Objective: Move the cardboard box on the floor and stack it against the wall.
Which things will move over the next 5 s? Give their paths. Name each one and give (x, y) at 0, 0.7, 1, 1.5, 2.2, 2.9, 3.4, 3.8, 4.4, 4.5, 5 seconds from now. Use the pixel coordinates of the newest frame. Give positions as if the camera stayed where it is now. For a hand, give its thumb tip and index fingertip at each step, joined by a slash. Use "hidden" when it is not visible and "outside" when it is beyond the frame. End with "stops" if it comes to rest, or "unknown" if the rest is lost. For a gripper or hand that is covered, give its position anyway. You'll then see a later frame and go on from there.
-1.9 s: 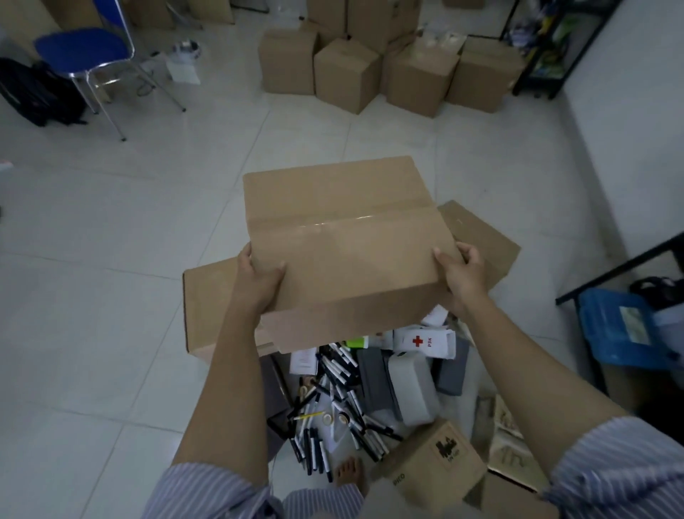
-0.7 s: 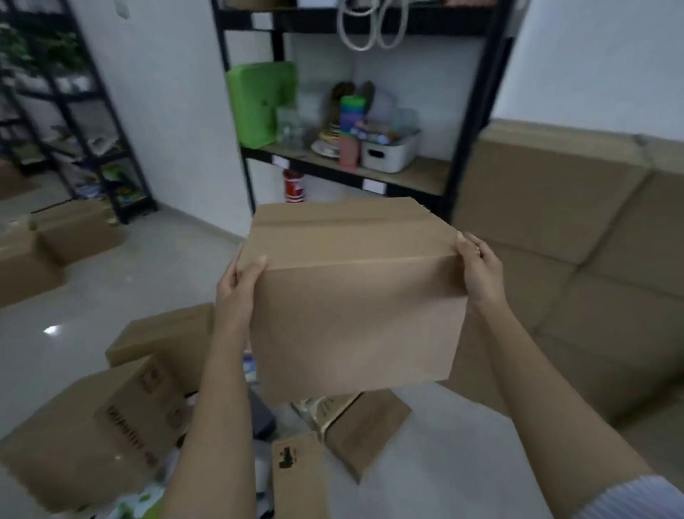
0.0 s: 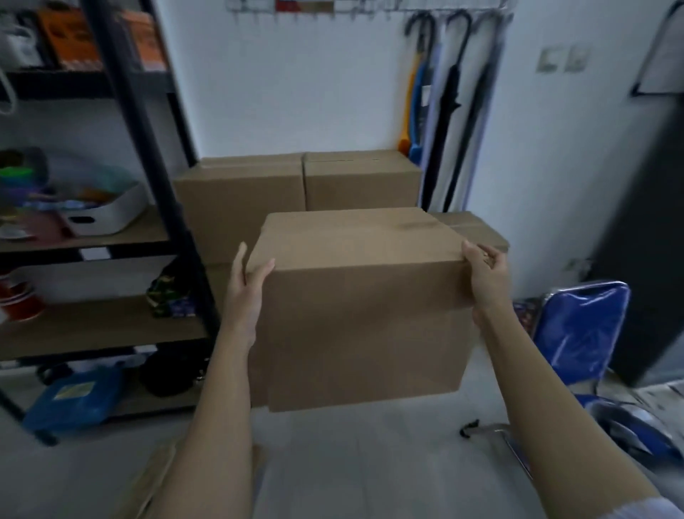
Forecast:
plain taped cardboard box: (363, 308) (480, 263) (494, 250) (479, 217) (463, 214) (458, 209) (460, 208) (459, 208) (458, 209) (461, 208) (466, 206)
left hand: (271, 255)/(247, 238) (419, 190)/(413, 187) (443, 188)/(432, 175) (460, 168)/(439, 160) (460, 176)/(443, 170) (455, 173)/(437, 165) (453, 172)/(435, 161) (466, 173)/(445, 168) (464, 177)/(443, 166) (466, 177)/(447, 165) (467, 175)/(452, 167)
right hand: (465, 242)/(474, 244) (580, 197)/(588, 200) (602, 183)/(608, 184) (575, 162)/(576, 162) (546, 166)/(546, 167) (527, 160)/(538, 165) (520, 167)/(545, 160) (507, 168)/(525, 158) (484, 192)/(500, 168) stops

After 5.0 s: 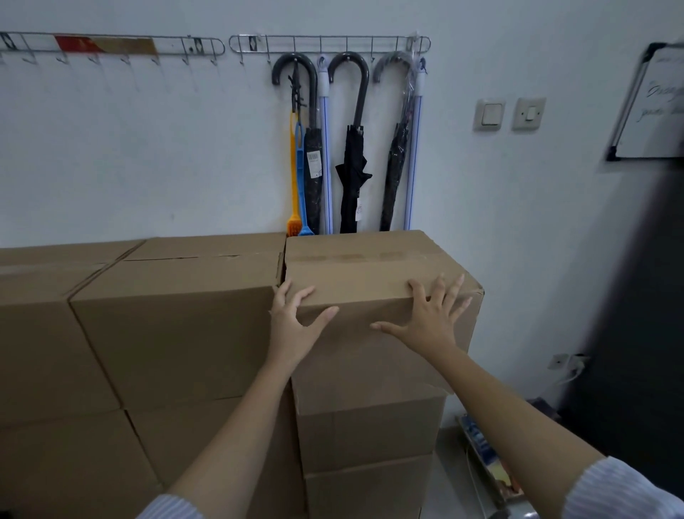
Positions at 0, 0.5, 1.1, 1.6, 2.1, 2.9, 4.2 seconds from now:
left hand: (333, 306)/(316, 286) (311, 295)/(298, 280) (283, 312)/(267, 291) outside unknown
right hand: (372, 321)/(412, 281) (365, 307)/(380, 284) (311, 314)/(319, 304) (34, 488)/(55, 434) unknown

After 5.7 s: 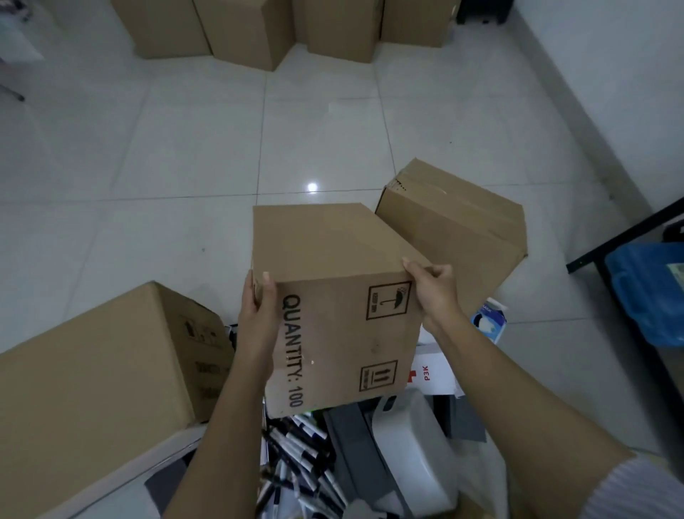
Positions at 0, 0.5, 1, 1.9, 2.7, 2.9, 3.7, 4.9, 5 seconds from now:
cardboard box printed QUANTITY: 100: (337, 305) (437, 160) hidden hidden hidden hidden hidden hidden hidden
left hand: (273, 268)/(258, 263) (159, 8)/(211, 75) unknown
right hand: (402, 260)/(422, 271) outside unknown

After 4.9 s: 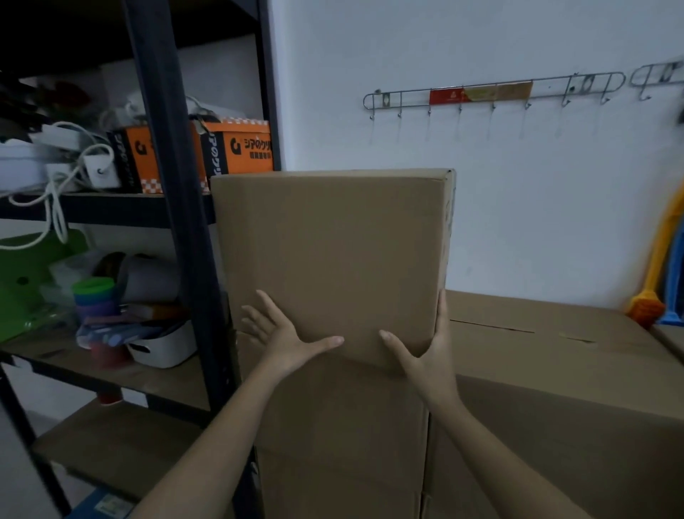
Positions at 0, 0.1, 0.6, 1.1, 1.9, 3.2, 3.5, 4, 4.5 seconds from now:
cardboard box printed QUANTITY: 100: (333, 265) (331, 262) (328, 259) (290, 263) stops
left hand: (350, 336)/(263, 288) (355, 335)/(265, 290) (350, 342)/(264, 297) (300, 373)/(260, 352) outside unknown
right hand: (380, 332)/(439, 286) (387, 329)/(439, 281) (390, 329)/(436, 286) (390, 346)/(427, 308) outside unknown

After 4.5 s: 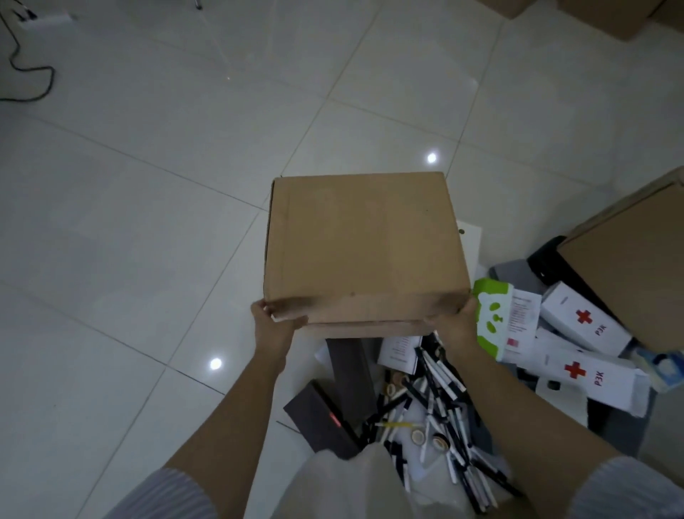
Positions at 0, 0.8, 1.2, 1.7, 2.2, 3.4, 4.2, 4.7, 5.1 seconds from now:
worn cardboard box with clear tape: (366, 253) (465, 184) outside hidden hidden hidden hidden hidden hidden
left hand: (307, 316)/(275, 300) (338, 139)/(272, 87) unknown
right hand: (445, 307)/(454, 297) outside unknown

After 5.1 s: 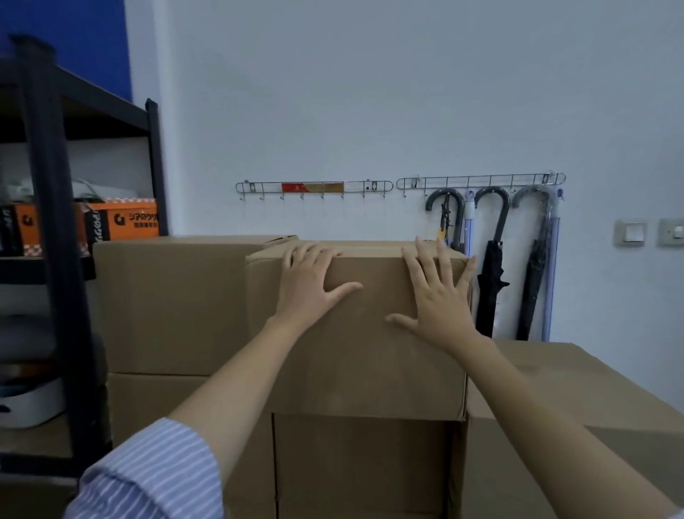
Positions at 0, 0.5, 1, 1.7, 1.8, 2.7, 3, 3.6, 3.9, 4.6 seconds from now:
worn cardboard box with clear tape: (358, 330) (344, 299) (344, 295) (353, 349) (353, 349) hidden hidden hidden hidden hidden
left hand: (364, 281)/(342, 254) (339, 312)/(327, 238) (341, 306)/(327, 238) (196, 444)/(177, 408) (111, 511)/(82, 476) unknown
right hand: (383, 313)/(408, 251) (376, 311)/(404, 239) (382, 304)/(400, 238) (249, 415)/(265, 378) (195, 463)/(221, 408) unknown

